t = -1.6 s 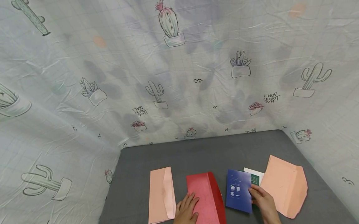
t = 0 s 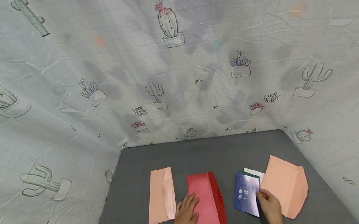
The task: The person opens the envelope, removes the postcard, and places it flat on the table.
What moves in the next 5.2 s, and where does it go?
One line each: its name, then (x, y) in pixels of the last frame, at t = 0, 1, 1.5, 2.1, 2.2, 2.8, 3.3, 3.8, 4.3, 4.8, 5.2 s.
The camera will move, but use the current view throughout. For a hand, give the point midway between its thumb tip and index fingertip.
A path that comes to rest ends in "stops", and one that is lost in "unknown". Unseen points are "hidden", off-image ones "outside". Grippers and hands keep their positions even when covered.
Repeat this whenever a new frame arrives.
red envelope: (206, 200) (206, 200) (206, 200) (206, 200) (206, 200) (206, 200) (206, 200) (206, 200) (206, 199) (209, 199) (215, 196)
right hand: (258, 193) (256, 191) (251, 190) (231, 192) (229, 192) (220, 197) (218, 202) (218, 205) (219, 205) (222, 203) (228, 198)

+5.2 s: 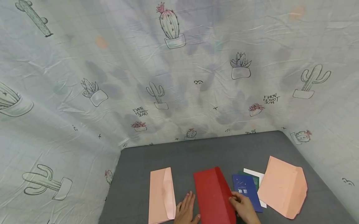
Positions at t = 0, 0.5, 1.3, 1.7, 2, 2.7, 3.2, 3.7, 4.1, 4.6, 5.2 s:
red envelope: (215, 197) (221, 191) (231, 183) (236, 180) (243, 176) (260, 172) (272, 175) (277, 179) (277, 182) (275, 184) (272, 185)
right hand: (228, 199) (234, 194) (245, 188) (251, 186) (259, 184) (276, 180) (290, 184) (296, 190) (296, 194) (294, 197) (290, 199)

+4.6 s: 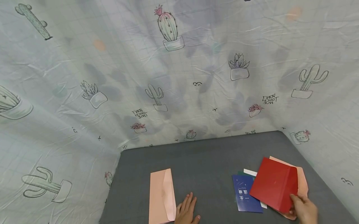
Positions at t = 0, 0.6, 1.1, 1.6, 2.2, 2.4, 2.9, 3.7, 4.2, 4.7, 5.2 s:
red envelope: (275, 185) (272, 186) (271, 185) (267, 183) stops
left hand: (197, 209) (197, 209) (197, 209) (196, 209) (197, 209) (197, 209) (197, 209) (196, 209) (196, 209) (197, 210) (184, 194)
right hand: (294, 197) (290, 199) (290, 199) (291, 195) (270, 183) (266, 183) (250, 184) (227, 191) (222, 198) stops

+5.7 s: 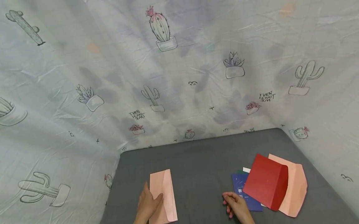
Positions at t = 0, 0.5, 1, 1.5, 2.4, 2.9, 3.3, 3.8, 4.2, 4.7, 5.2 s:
pink envelope: (162, 197) (162, 197) (160, 198) (160, 198) (157, 202) (157, 201) (162, 197) (171, 194) (180, 197) (189, 201) (197, 202)
left hand: (151, 191) (153, 190) (156, 192) (153, 191) (145, 199) (145, 199) (147, 196) (157, 193) (166, 195) (176, 199) (183, 202)

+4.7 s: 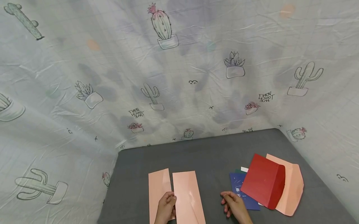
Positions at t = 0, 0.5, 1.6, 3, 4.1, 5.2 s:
pink envelope: (188, 200) (195, 201) stops
left hand: (175, 198) (182, 201) (184, 203) (192, 209) stops
right hand: (221, 197) (221, 197) (221, 197) (221, 196) (211, 196) (198, 202)

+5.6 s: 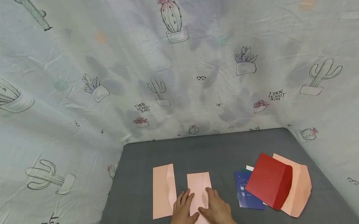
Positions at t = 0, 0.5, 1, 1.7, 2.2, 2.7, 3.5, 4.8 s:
right hand: (202, 201) (203, 201) (203, 200) (205, 200) (207, 198) (209, 199) (216, 197) (214, 200)

